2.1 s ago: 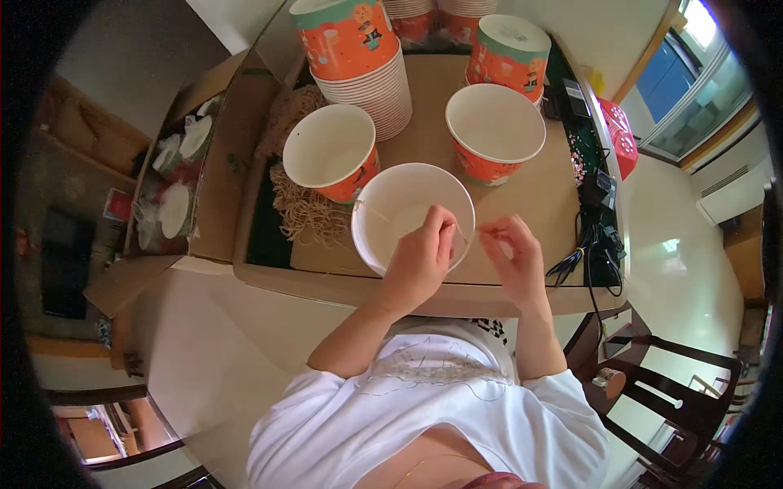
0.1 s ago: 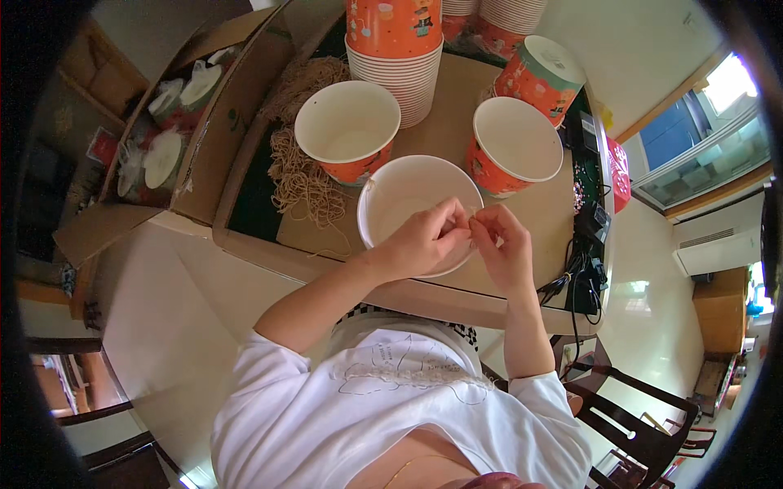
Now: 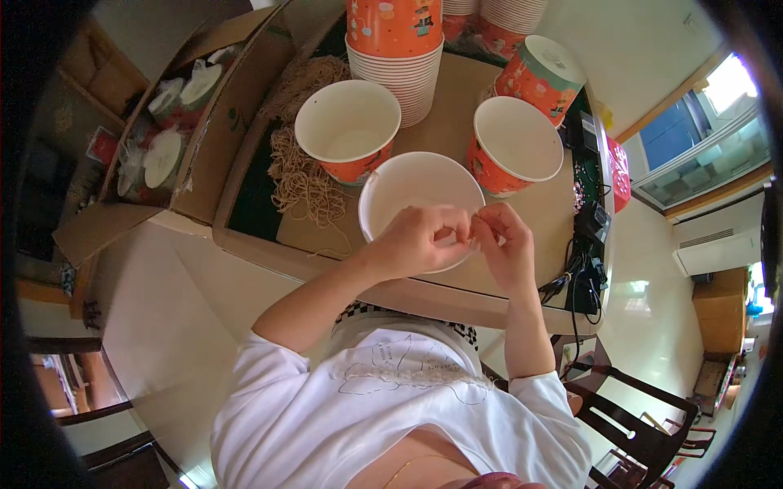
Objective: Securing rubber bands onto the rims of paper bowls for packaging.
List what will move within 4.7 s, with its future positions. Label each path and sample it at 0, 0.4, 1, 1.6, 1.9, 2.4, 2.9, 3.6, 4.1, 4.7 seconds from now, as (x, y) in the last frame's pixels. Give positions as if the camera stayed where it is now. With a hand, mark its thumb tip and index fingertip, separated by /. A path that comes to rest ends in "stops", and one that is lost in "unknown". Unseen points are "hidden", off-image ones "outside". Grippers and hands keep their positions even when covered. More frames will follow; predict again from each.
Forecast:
orange Halloween paper bucket: (422, 208) (421, 204) (419, 202) (418, 217) (408, 215) stops
piece of tan twine: (471, 231) (469, 221) (466, 219) (472, 230) (470, 234) (465, 235) (466, 235) (466, 233) (455, 233) (448, 238)
left hand: (464, 241)/(459, 237) (462, 245)/(461, 241) (459, 240)/(454, 236) (464, 225)/(466, 234) (466, 231)/(466, 238) (456, 237)/(459, 234) (459, 236)/(462, 231) (461, 234)/(461, 231) (447, 234)/(447, 223) (437, 241)/(434, 236)
right hand: (477, 221)/(478, 220) (475, 218)/(473, 220) (469, 223)/(469, 220) (472, 243)/(475, 239) (473, 244)/(475, 236) (463, 243)/(466, 235) (464, 242)/(468, 237) (463, 240)/(467, 237) (462, 242)/(466, 239) (461, 245)/(465, 243)

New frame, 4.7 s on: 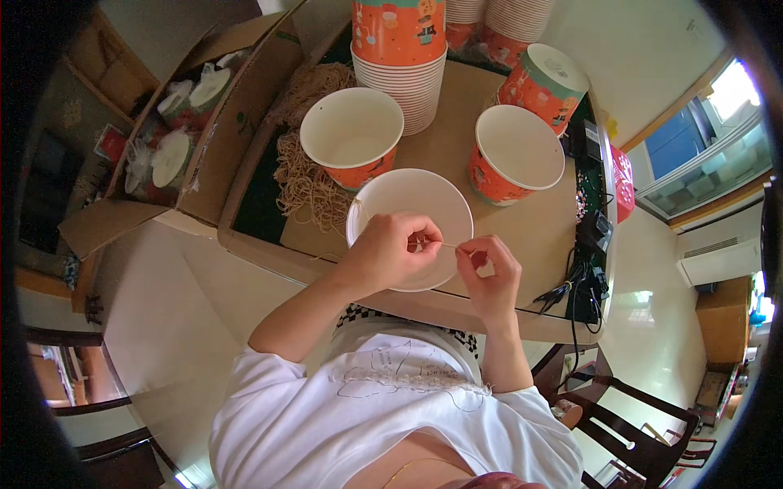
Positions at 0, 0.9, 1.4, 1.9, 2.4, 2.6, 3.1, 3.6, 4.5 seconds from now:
orange Halloween paper bucket: (410, 222) (412, 223) (415, 224) (418, 225) (419, 227) (417, 226) (427, 235) (423, 216) (435, 215)
piece of tan twine: (448, 244) (449, 240) (451, 243) (453, 239) (452, 235) (452, 235) (452, 246) (456, 238) (462, 223)
left hand: (437, 248)/(434, 242) (439, 240)/(442, 229) (439, 244)/(444, 237) (448, 245)/(452, 236) (444, 232)/(439, 230) (440, 228)/(437, 227) (431, 224)/(434, 204) (367, 229)/(376, 177) (378, 274)/(367, 248)
right hand: (461, 252)/(465, 250) (461, 253)/(464, 252) (461, 254)/(465, 253) (463, 252)/(465, 248) (466, 249)/(469, 248) (466, 248)/(467, 246) (484, 249)/(488, 239) (579, 302)/(588, 302) (516, 256)/(520, 252)

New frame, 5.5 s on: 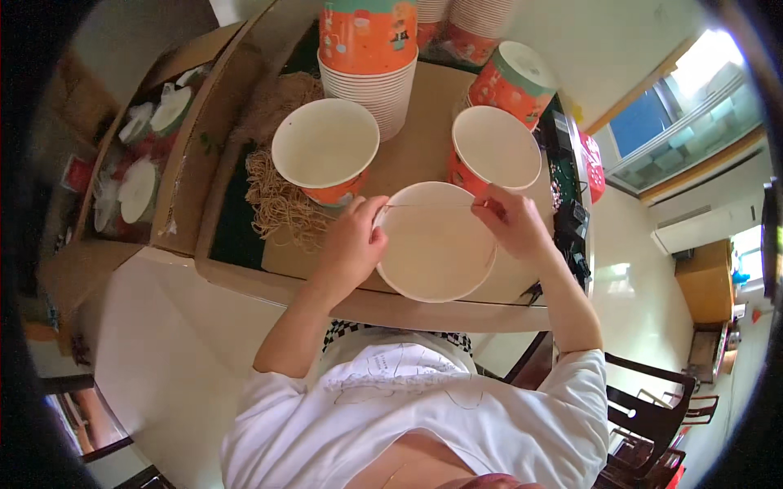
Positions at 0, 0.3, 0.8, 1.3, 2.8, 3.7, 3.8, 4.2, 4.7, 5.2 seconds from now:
orange Halloween paper bucket: (434, 241) (434, 256) (439, 250) (436, 246) (430, 258) (438, 273) (437, 269) (435, 285) (556, 35) (526, 77)
piece of tan twine: (438, 207) (487, 249) (465, 235) (466, 244) (474, 221) (489, 246) (490, 240) (518, 171) (549, 66) hidden
left hand: (378, 229)/(383, 201) (388, 221)/(381, 220) (450, 237)/(452, 221) (448, 240)/(448, 238) (380, 239)/(381, 229) (386, 231)/(387, 236) (384, 236)/(385, 239) (376, 245)/(378, 249) (490, 50)/(501, 31) (489, 115)/(495, 103)
right hand: (480, 208)/(481, 203) (478, 213)/(484, 208) (470, 244)/(475, 237) (475, 254)/(481, 240) (488, 225)/(490, 223) (479, 221)/(483, 233) (478, 222)/(476, 235) (477, 244)/(464, 245) (616, 93)/(614, 75) (549, 125)/(545, 111)

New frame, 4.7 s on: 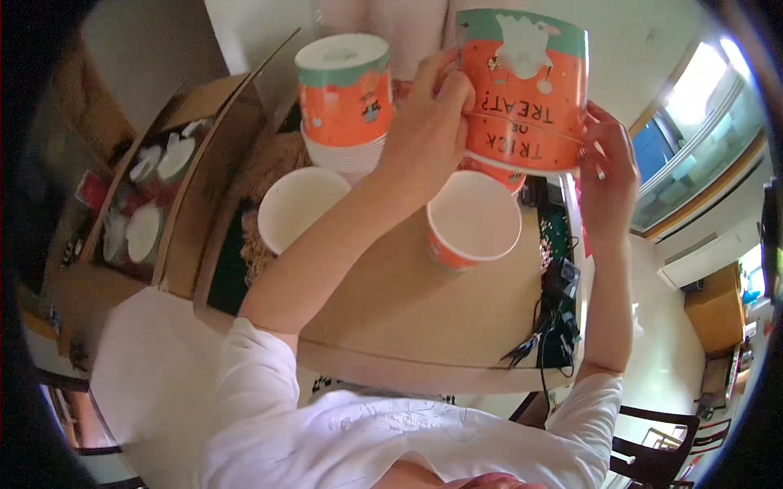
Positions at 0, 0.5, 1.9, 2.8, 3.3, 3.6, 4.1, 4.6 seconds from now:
orange Halloween paper bucket: (521, 93) (510, 133) (497, 147) stops
orange Halloween paper bucket: (473, 219) (473, 219) (473, 219) (473, 219) (412, 273) (403, 282) stops
piece of tan twine: hidden hidden (318, 322) (440, 340) (449, 345) (448, 341) (449, 326) (458, 312)
left hand: (451, 119)/(459, 99) (469, 178)/(474, 166) (308, 327)/(304, 322) (357, 324)/(357, 319) (400, 330)/(406, 317) (457, 320)/(444, 323) (448, 317)/(440, 321) (444, 324)/(435, 323)
right hand: (591, 148)/(586, 128) (536, 181)/(532, 167) (367, 349)/(358, 344) (469, 374)/(475, 380) (486, 312)/(487, 308) (455, 324)/(461, 318) (447, 328)/(453, 323) (446, 331)/(451, 327)

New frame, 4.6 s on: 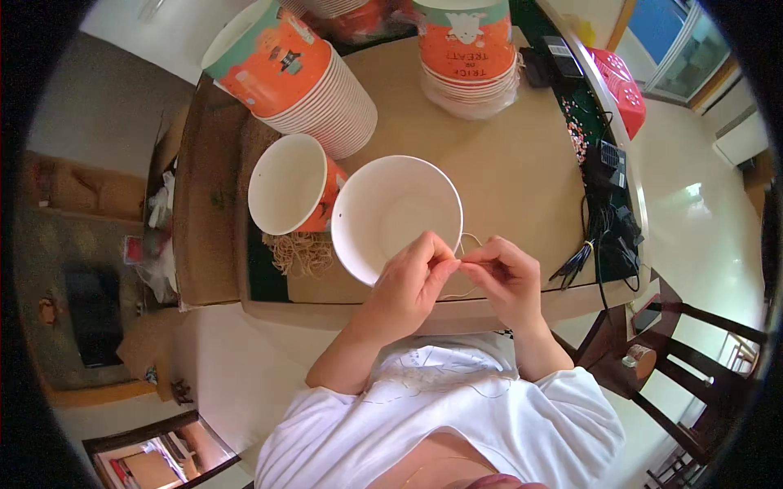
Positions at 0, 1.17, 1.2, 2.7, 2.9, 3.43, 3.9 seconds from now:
orange Halloween paper bucket: (396, 221) (397, 217) (396, 218) (374, 236) (370, 234) (363, 231) (366, 213)
piece of tan twine: (470, 241) (485, 245) (485, 247) (430, 252) (425, 234) (417, 216) (420, 218)
left hand: (453, 260)/(442, 261) (440, 257)/(440, 226) (436, 256)/(437, 227) (413, 217)/(419, 220) (416, 214)/(419, 215) (417, 223)/(409, 222) (417, 243)/(416, 236)
right hand: (462, 266)/(466, 261) (464, 241)/(471, 236) (461, 242)/(468, 235) (429, 294)/(422, 283) (434, 224)/(431, 209) (432, 217)/(426, 208) (433, 211)/(428, 206)

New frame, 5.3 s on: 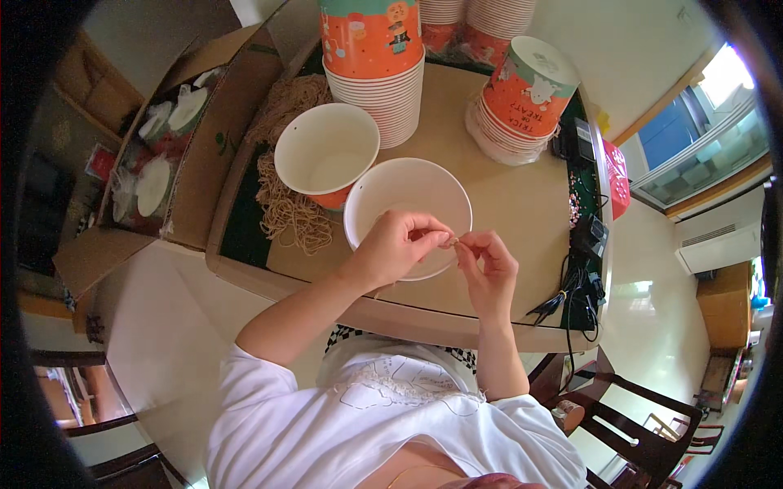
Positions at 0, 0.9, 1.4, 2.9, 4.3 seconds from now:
orange Halloween paper bucket: (407, 215) (406, 221) (406, 224) (411, 226) (432, 230)
piece of tan twine: (454, 241) (436, 244) (440, 243) (457, 248) (478, 250)
left hand: (445, 239)/(449, 239) (443, 248)/(445, 240) (433, 240)/(434, 239) (448, 251)/(442, 248) (468, 239)/(467, 239)
right hand: (455, 248)/(460, 246) (452, 254)/(455, 250) (450, 254)/(455, 250) (457, 256)/(462, 254) (471, 256)/(473, 227)

